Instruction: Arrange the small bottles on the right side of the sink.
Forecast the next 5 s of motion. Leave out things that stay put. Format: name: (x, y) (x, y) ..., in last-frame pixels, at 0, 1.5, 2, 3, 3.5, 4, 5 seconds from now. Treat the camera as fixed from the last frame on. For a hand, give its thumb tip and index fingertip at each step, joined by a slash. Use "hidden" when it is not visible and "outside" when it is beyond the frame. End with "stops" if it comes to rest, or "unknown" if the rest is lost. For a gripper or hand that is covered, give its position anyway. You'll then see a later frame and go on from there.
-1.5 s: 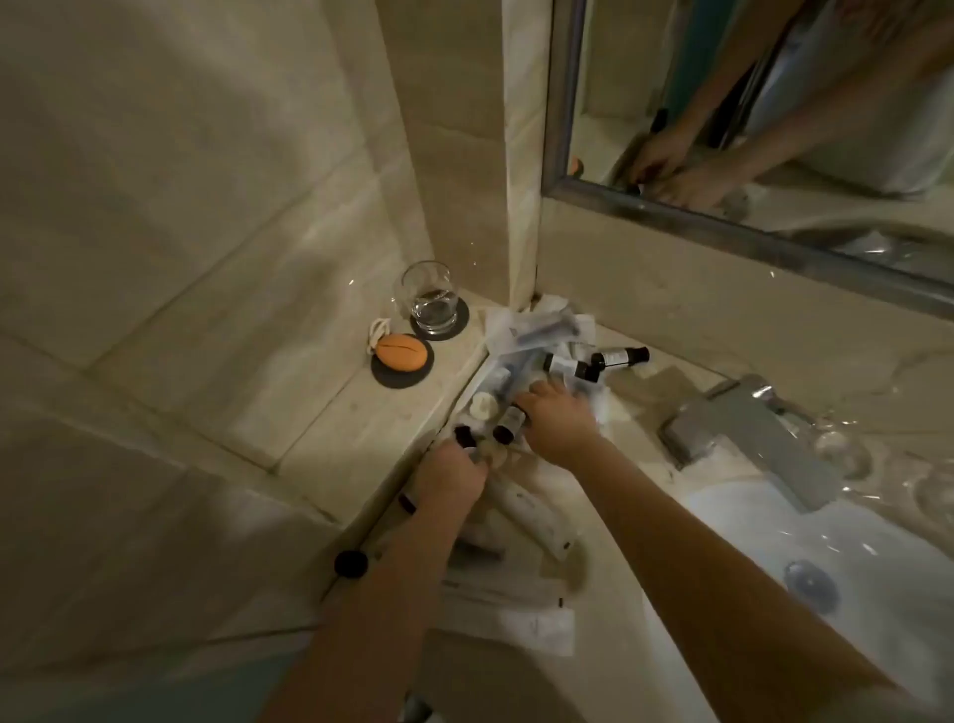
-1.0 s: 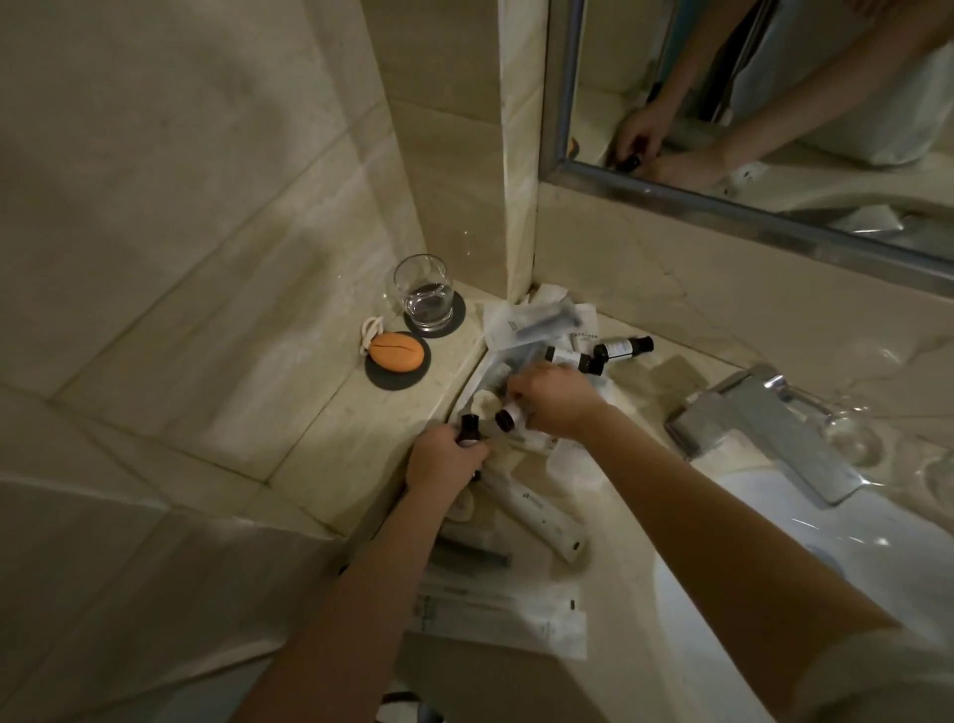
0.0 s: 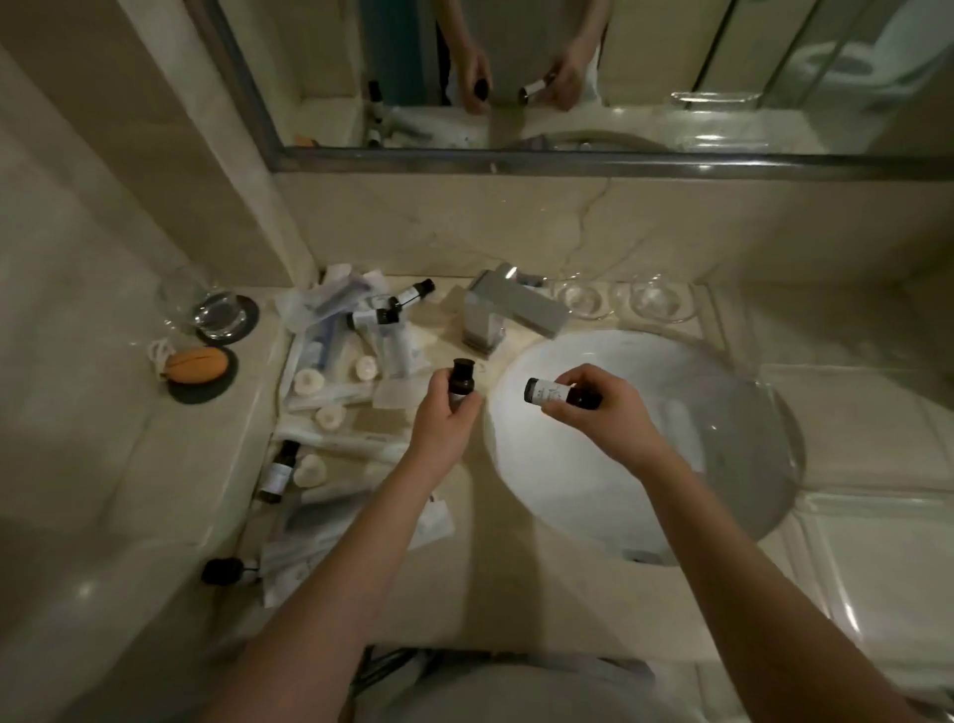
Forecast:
small dark bottle with white label: (462, 383) (768, 290) (788, 288) (785, 288) (818, 257) (884, 252) (878, 253)
small dark bottle with white label: (560, 394) (818, 291) (829, 287) (836, 287) (883, 259) (909, 255) (910, 256)
left hand: (475, 389)/(468, 375) (780, 298)/(765, 273) (802, 274)/(796, 269) (793, 282)/(792, 276) (829, 249)/(820, 245) (893, 234)/(877, 242) (847, 271)/(826, 247)
right hand: (543, 405)/(555, 394) (814, 304)/(821, 274) (835, 281)/(829, 268) (845, 278)/(832, 258) (898, 258)/(892, 243) (927, 251)/(914, 243) (931, 273)/(935, 242)

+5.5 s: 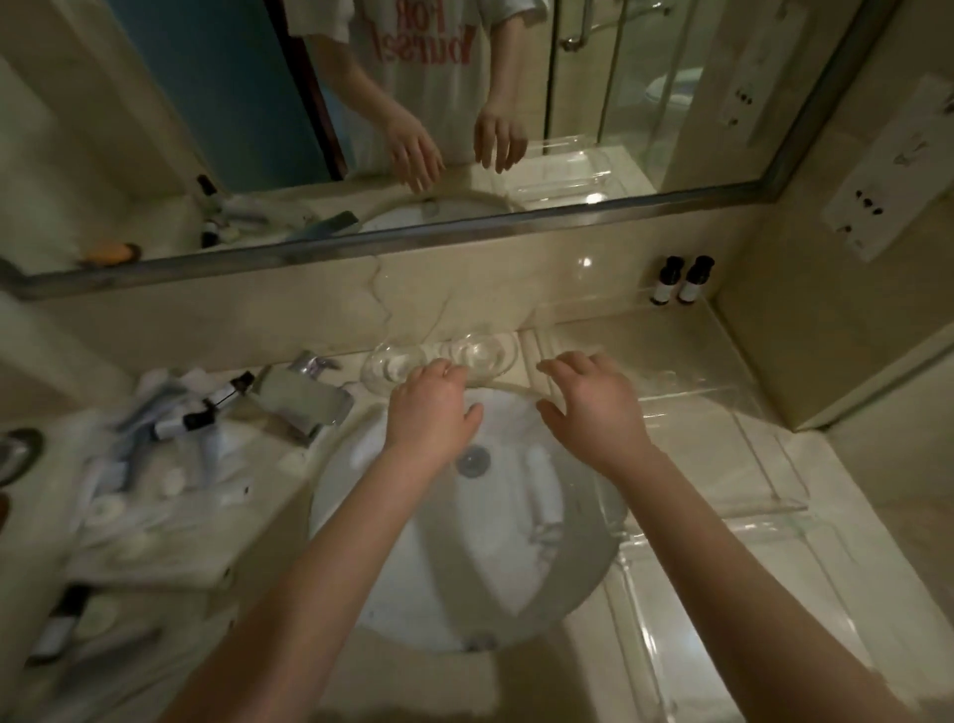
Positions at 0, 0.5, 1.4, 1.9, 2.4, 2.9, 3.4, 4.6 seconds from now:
small dark bottle with white label: (185, 423) (185, 423) (198, 418) (181, 410) (169, 419) (361, 396) (521, 343) (581, 329)
small dark bottle with white label: (228, 392) (228, 392) (232, 398) (223, 380) (244, 378) (451, 392) (610, 345) (631, 325)
left hand: (477, 400)/(459, 370) (252, 500)/(232, 483) (175, 418)/(183, 411) (165, 414)/(168, 405) (169, 429)/(142, 424) (366, 402)/(363, 405) (534, 346)/(527, 337) (583, 318)/(593, 307)
right hand: (543, 409)/(542, 371) (314, 485)/(307, 447) (220, 398)/(223, 385) (213, 377)/(210, 367) (215, 393)/(230, 368) (423, 402)/(446, 388) (592, 354)/(607, 342) (648, 311)/(631, 298)

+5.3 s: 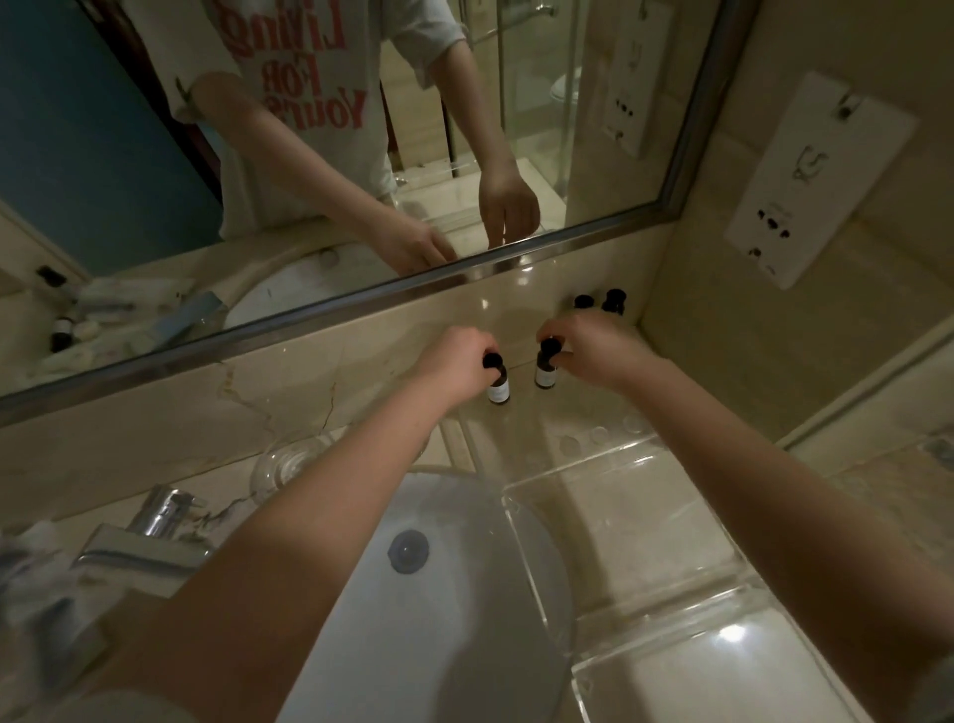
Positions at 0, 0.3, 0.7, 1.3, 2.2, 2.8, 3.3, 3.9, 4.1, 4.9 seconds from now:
small dark bottle with white label: (496, 377) (509, 349) (523, 338) stops
small dark bottle with white label: (547, 362) (550, 324) stops
left hand: (490, 365)/(495, 355) (507, 334)/(504, 329) (518, 321)/(515, 330) (518, 324)/(510, 316) (328, 503)/(307, 479) outside outside outside outside outside
right hand: (556, 353)/(540, 337) (557, 310)/(542, 302) (555, 310)/(545, 311) (554, 316)/(539, 298) (401, 511)/(400, 455) outside outside outside outside outside

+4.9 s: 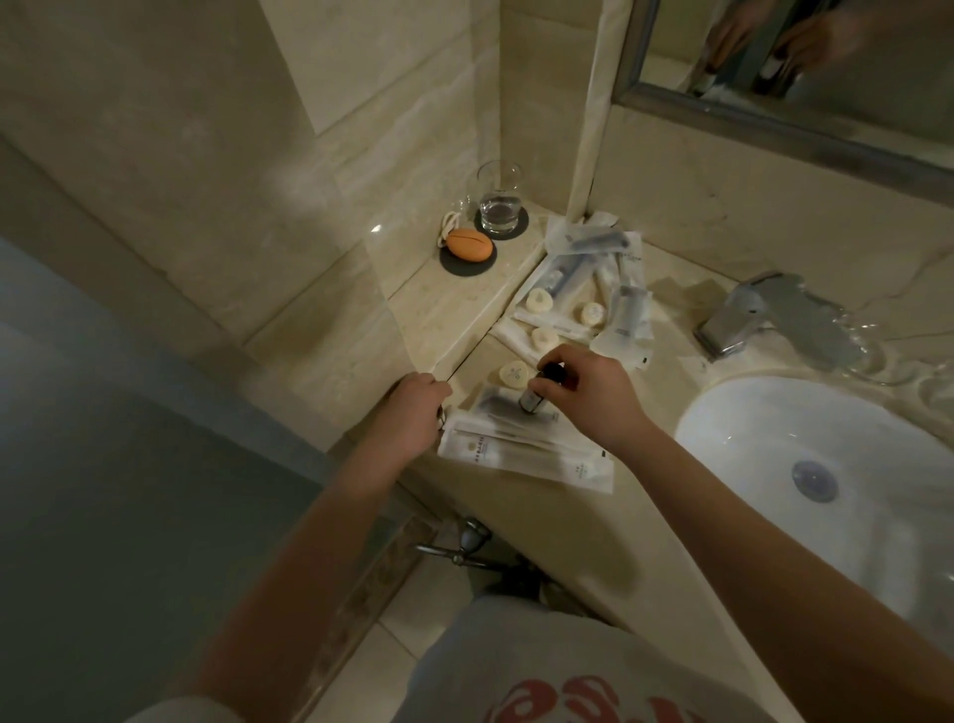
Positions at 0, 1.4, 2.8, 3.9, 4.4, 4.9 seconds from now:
small dark bottle with white label: (541, 388) (916, 449) outside outside outside outside
small dark bottle with white label: (440, 414) outside outside outside outside outside
left hand: (431, 413)/(446, 389) outside outside outside outside outside
right hand: (530, 378)/(540, 370) outside outside outside outside outside

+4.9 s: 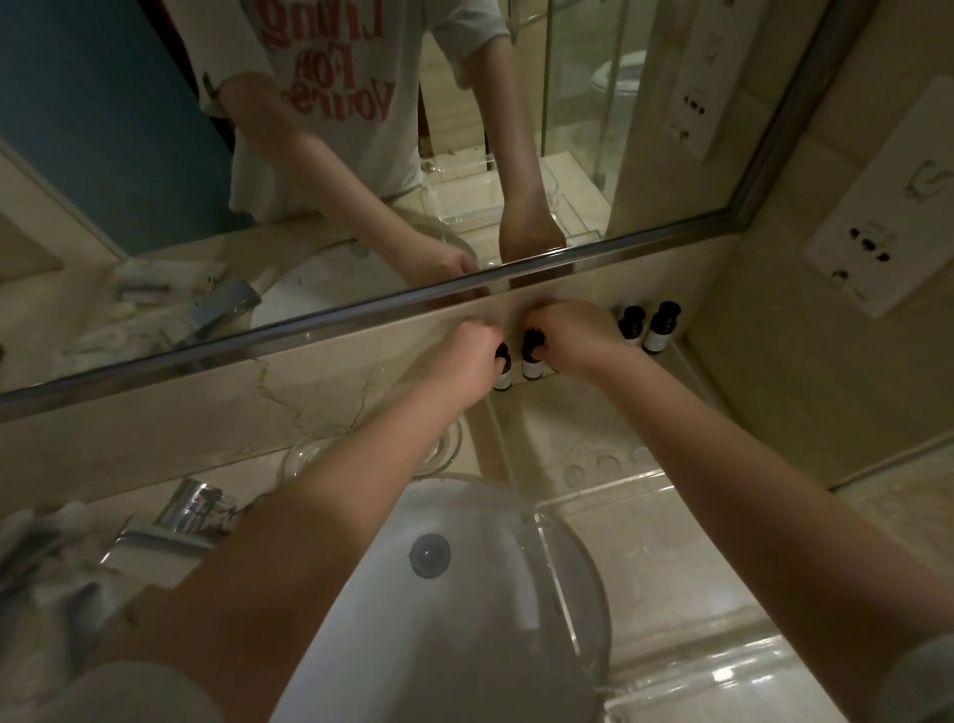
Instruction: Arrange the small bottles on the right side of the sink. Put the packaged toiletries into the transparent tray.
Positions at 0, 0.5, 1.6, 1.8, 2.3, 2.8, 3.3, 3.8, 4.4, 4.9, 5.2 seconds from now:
razor in frosted white packet: (78, 629) (78, 629) (78, 629) (78, 629) (78, 629) (68, 643) (109, 615) (104, 583) (48, 600) (157, 710) (363, 669)
razor in frosted white packet: (15, 558) (15, 558) (15, 558) (15, 558) (15, 558) (15, 558) (36, 548) (79, 523) (11, 579) (131, 661) (274, 623)
left hand: (501, 353)/(495, 349) (505, 351)/(496, 348) (411, 473)/(381, 435) (320, 554)/(296, 511) outside outside outside (4, 564)/outside outside (27, 701)/(34, 688) (235, 661)/(216, 653)
right hand: (533, 341)/(528, 336) (532, 341)/(527, 332) (499, 463)/(505, 408) (407, 550)/(411, 481) outside/(135, 684) outside/(47, 665) (45, 650)/(101, 622) (68, 610)/(94, 587) (15, 658)/(52, 618) (130, 722)/outside (347, 668)/(372, 678)

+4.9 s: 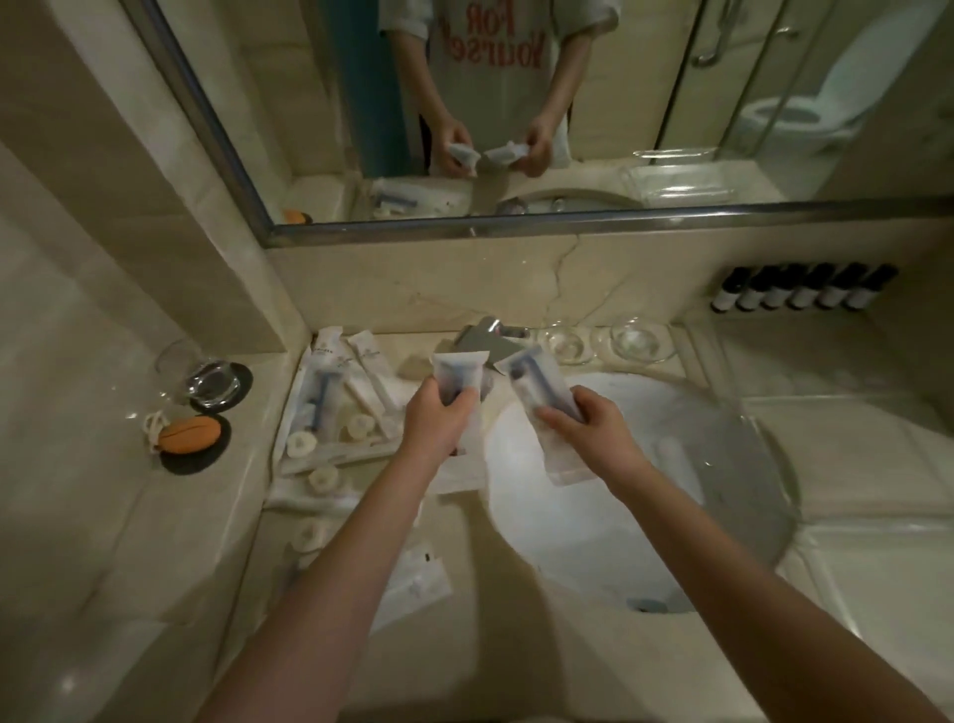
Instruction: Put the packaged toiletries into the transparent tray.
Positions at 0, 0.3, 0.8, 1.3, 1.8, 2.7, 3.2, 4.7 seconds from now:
razor in frosted white packet: (549, 410) (682, 416) (820, 399) (841, 352) (846, 340) (895, 348) stops
razor in frosted white packet: (458, 417) (578, 411) (702, 388) (733, 347) (747, 355) (812, 321) (824, 355) (863, 332)
left hand: (471, 386)/(460, 387) (612, 386)/(592, 384) (737, 353)/(721, 356) (768, 319)/(742, 323) (775, 329)/(754, 333) (811, 299)/(808, 307) (815, 341)/(799, 339) (767, 358)/(733, 341)
right hand: (539, 409)/(556, 423) (678, 411)/(684, 427) (823, 406)/(818, 395) (844, 356)/(860, 342) (817, 369)/(815, 336) (811, 354)/(801, 346) (884, 363)/(881, 344) (833, 371)/(840, 345)

